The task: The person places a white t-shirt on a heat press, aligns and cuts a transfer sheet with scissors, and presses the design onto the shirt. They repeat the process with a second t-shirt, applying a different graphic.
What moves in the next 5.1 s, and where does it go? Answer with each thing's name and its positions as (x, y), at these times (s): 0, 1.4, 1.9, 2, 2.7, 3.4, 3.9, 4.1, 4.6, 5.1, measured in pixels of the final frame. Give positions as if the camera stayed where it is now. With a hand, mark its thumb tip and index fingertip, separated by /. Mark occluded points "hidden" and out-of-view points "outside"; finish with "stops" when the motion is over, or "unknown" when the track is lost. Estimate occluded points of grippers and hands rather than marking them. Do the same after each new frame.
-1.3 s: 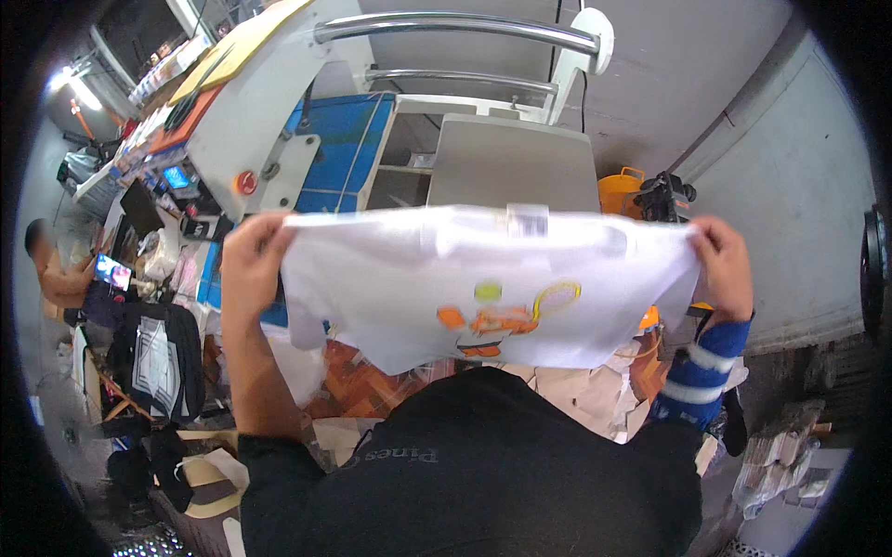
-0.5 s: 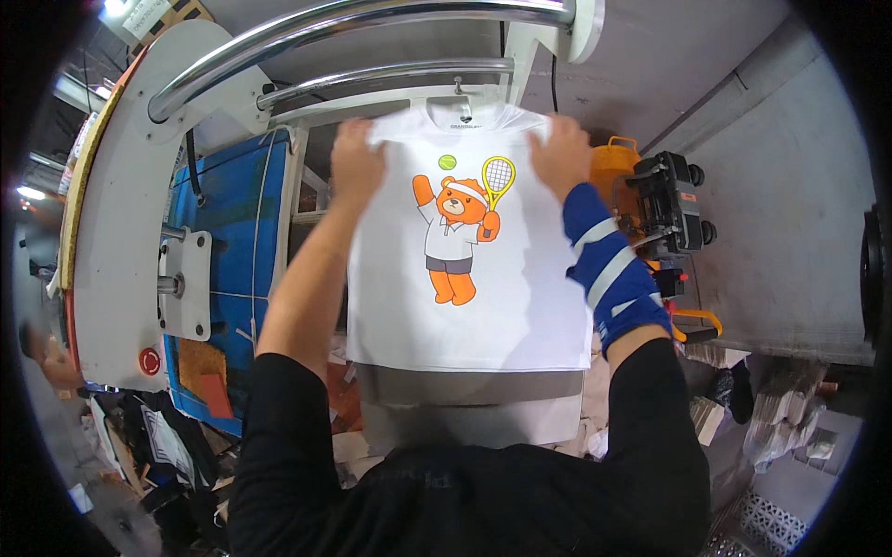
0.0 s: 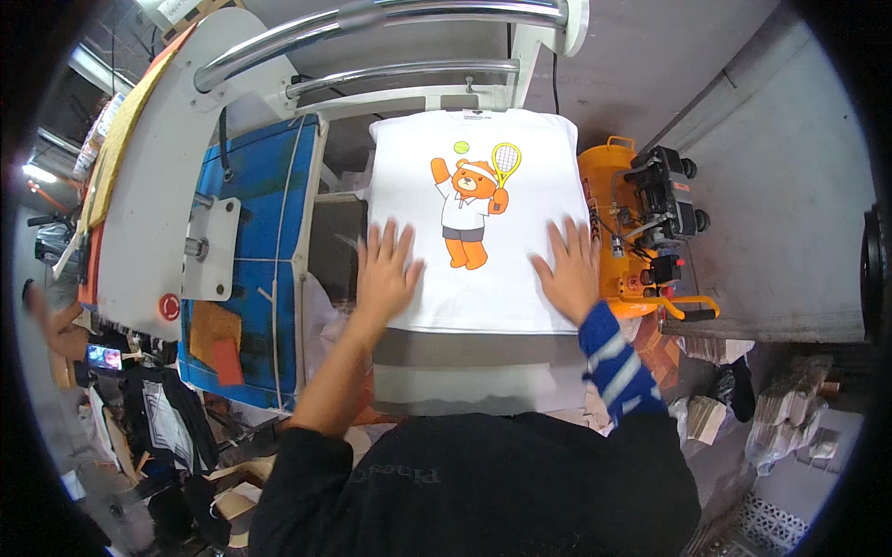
white t-shirt with tennis bear print: (474, 216) (414, 319) (414, 319) (414, 319) hidden hidden hidden hidden hidden hidden
plain white t-shirt: (321, 323) (321, 323) (321, 323) (321, 323) (321, 323) (276, 312) (186, 389) (186, 389) (221, 328) (230, 319)
sliding heat press head with blue plate: (195, 223) (210, 196) (229, 219) (243, 220) (480, 186) (483, 218) (462, 228) (469, 220) (511, 209) (511, 209)
small red rubber pad: hidden hidden hidden hidden hidden hidden (376, 310) (426, 329) stops
left hand: (420, 264)/(407, 228) (380, 510)/(373, 499) (369, 463)/(370, 457) (364, 457)/(366, 452) (208, 350)/(208, 347) (235, 256)/(235, 245) (333, 296)/(357, 282) (281, 303)/(300, 290) (205, 270)/(205, 262) (217, 273)/(209, 253)
right hand: (536, 259)/(554, 225) (184, 344)/(161, 325) (214, 388)/(204, 361) (238, 397)/(230, 376) (509, 303)/(603, 293) (554, 311)/(628, 294) (541, 308)/(612, 304) (532, 295)/(589, 280) (299, 252)/(305, 245) (298, 255)/(316, 226)

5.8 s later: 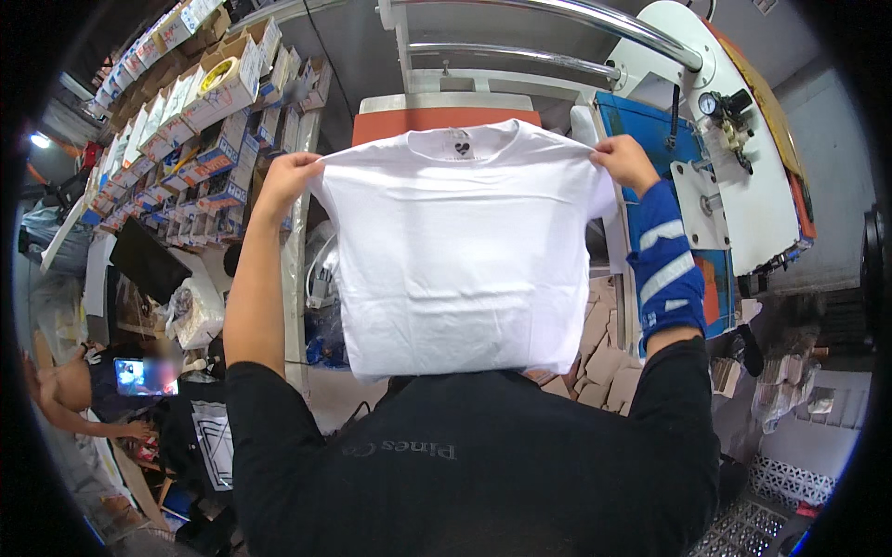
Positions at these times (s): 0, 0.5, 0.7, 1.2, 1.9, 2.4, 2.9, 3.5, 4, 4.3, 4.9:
plain white t-shirt: (460, 251) (451, 200) (451, 197) (451, 197) (453, 198) (459, 201) (450, 207) (443, 198) (453, 193) stops
transfer sheet with green Tennis lettering: (240, 448) (240, 448) (240, 448) (240, 448) (240, 448) (240, 448) (240, 448) (240, 448) (247, 447) (254, 438) (309, 229)
left hand: (320, 165)/(324, 164) (336, 112)/(334, 116) (352, 106)/(342, 98) (392, 179)/(391, 150) (338, 293)/(340, 295) (337, 135)/(342, 130) (338, 139)/(337, 143) (371, 270)/(362, 264) (264, 426)/(250, 432) (273, 432)/(263, 439) (349, 218)/(338, 237)
right hand: (593, 158)/(592, 153) (549, 106)/(551, 107) (525, 105)/(536, 96) (517, 172)/(536, 148) (570, 273)/(567, 280) (566, 132)/(561, 136) (566, 139)/(565, 143) (610, 242)/(614, 236) (677, 143)/(682, 127) (694, 124)/(698, 107) (707, 178)/(712, 152)

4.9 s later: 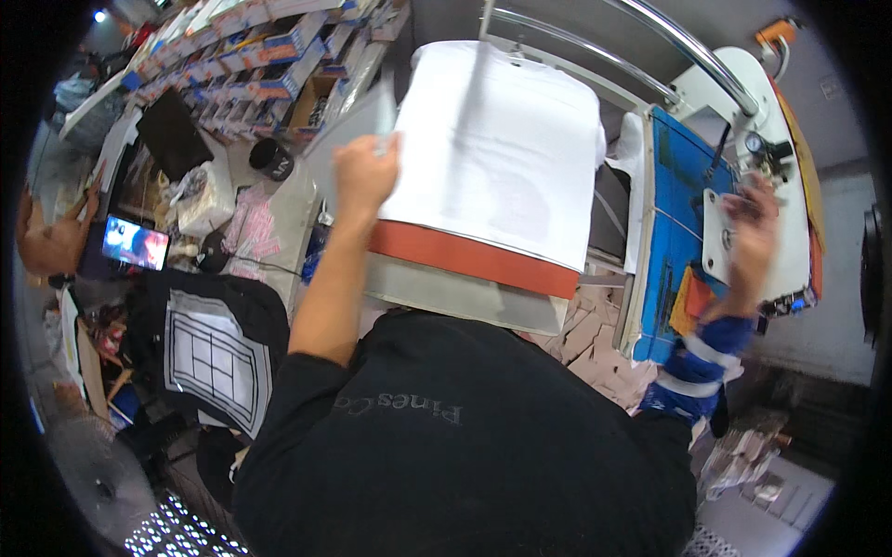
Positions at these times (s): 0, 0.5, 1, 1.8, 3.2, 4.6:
transfer sheet with green Tennis lettering: (355, 136) (474, 145) (472, 157) (474, 158) (491, 155) (491, 157)
black-handled scissors: (743, 206) (521, 255) (521, 246) (520, 243) (507, 248) (510, 230)
left hand: (399, 135)/(380, 152) (490, 186)/(490, 152) (510, 202)/(520, 195) (514, 203)/(523, 198) (495, 209)/(506, 190) (494, 204)/(504, 199)
right hand: (739, 203)/(747, 181) (523, 265)/(516, 258) (516, 250)/(517, 242) (514, 241)/(516, 236) (501, 254)/(501, 247) (502, 232)/(503, 230)

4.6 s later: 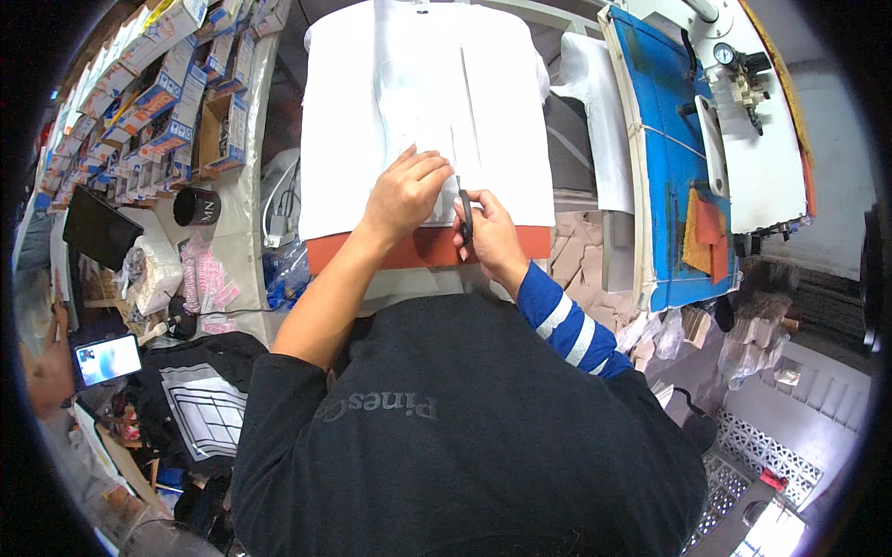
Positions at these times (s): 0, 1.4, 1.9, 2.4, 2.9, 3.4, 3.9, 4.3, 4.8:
transfer sheet with green Tennis lettering: (418, 132) (404, 158) (379, 141) (367, 184) stops
black-handled scissors: (463, 198) (456, 140) (510, 141) (461, 233) (458, 233) (460, 236) (469, 221) (556, 240) hidden
thin strips of transfer film: hidden (516, 145) (516, 145) (516, 145) (516, 145) (516, 145) (516, 145) (516, 145) (338, 236)
left hand: (437, 177)/(447, 168) (425, 243)/(433, 229) (385, 174)/(388, 142) (428, 194)/(432, 158) (429, 189)/(434, 184) (429, 191)/(436, 185) (431, 203)/(431, 191) (493, 167)/(491, 165) (314, 208)/(314, 213)
right hand: (455, 204)/(455, 200) (449, 148)/(453, 145) (504, 169)/(506, 153) (457, 246)/(456, 234) (453, 244)/(452, 233) (452, 243)/(452, 233) (461, 231)/(462, 220) (552, 256)/(560, 231) unknown

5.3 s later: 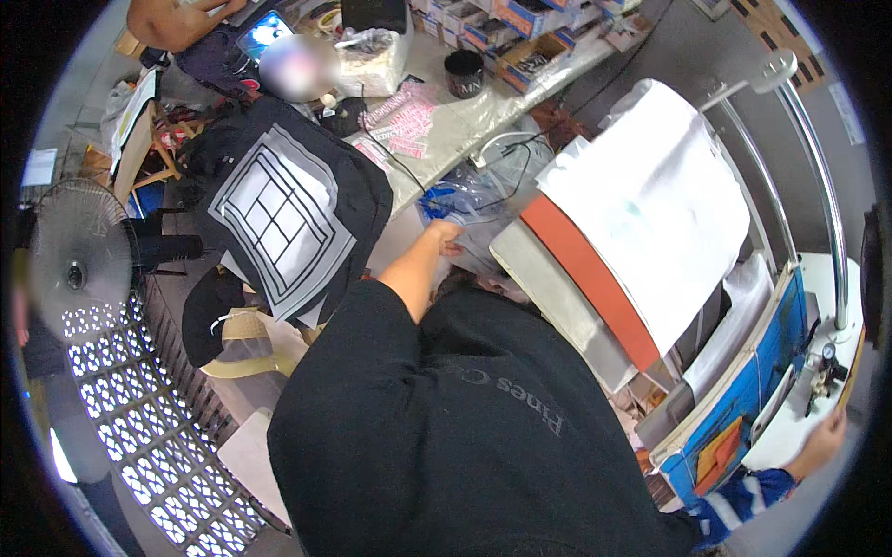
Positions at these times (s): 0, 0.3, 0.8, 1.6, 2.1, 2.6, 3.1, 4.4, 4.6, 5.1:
transfer sheet with green Tennis lettering: (596, 216) (596, 216) (596, 216) (682, 201) (681, 205) (684, 206) (687, 198) (734, 190) stops
left hand: (468, 231)/(464, 234) (477, 228)/(458, 224) (570, 239)/(594, 228) (684, 165)/(695, 153) (665, 193)/(678, 177) (595, 285)/(623, 275) (696, 166)/(706, 163) (630, 100)/(624, 96) (635, 100)/(634, 114) (609, 84)/(600, 85)
right hand: (822, 394)/(829, 384) (614, 331)/(638, 307) (630, 319)/(650, 306) (718, 222)/(739, 219) (676, 225)/(696, 212) (634, 298)/(653, 281) (703, 182)/(711, 176) (727, 245)/(724, 252) (726, 257)/(718, 252) (732, 264)/(728, 266)

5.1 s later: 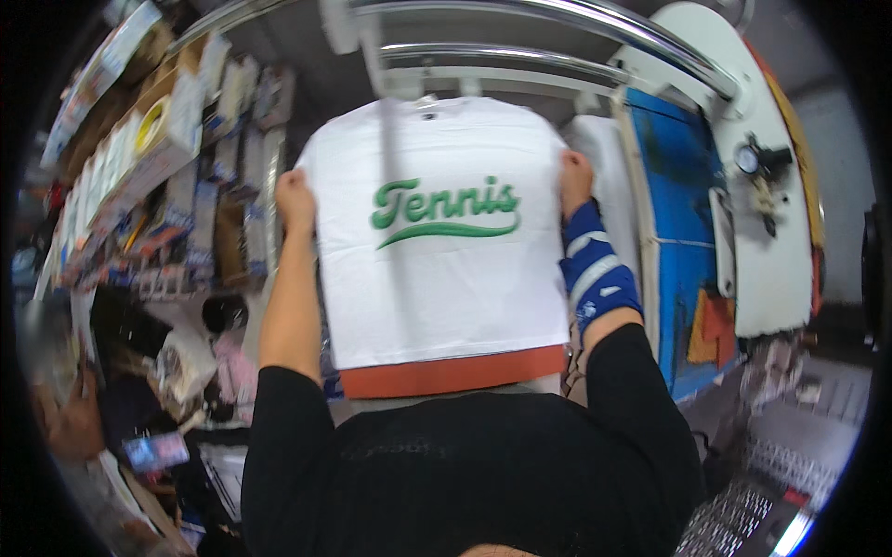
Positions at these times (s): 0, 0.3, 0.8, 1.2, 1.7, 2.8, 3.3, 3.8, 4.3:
left hand: (303, 168)/(301, 174) (312, 169)/(309, 172) (395, 258)/(382, 224) (394, 265)/(378, 233) stops
right hand: (562, 152)/(561, 155) (557, 157)/(561, 159) (493, 238)/(504, 209) (493, 250)/(505, 222) (491, 249)/(506, 221) (492, 249)/(508, 224) (492, 248)/(510, 224) (492, 247)/(510, 222) (531, 199)/(540, 192)

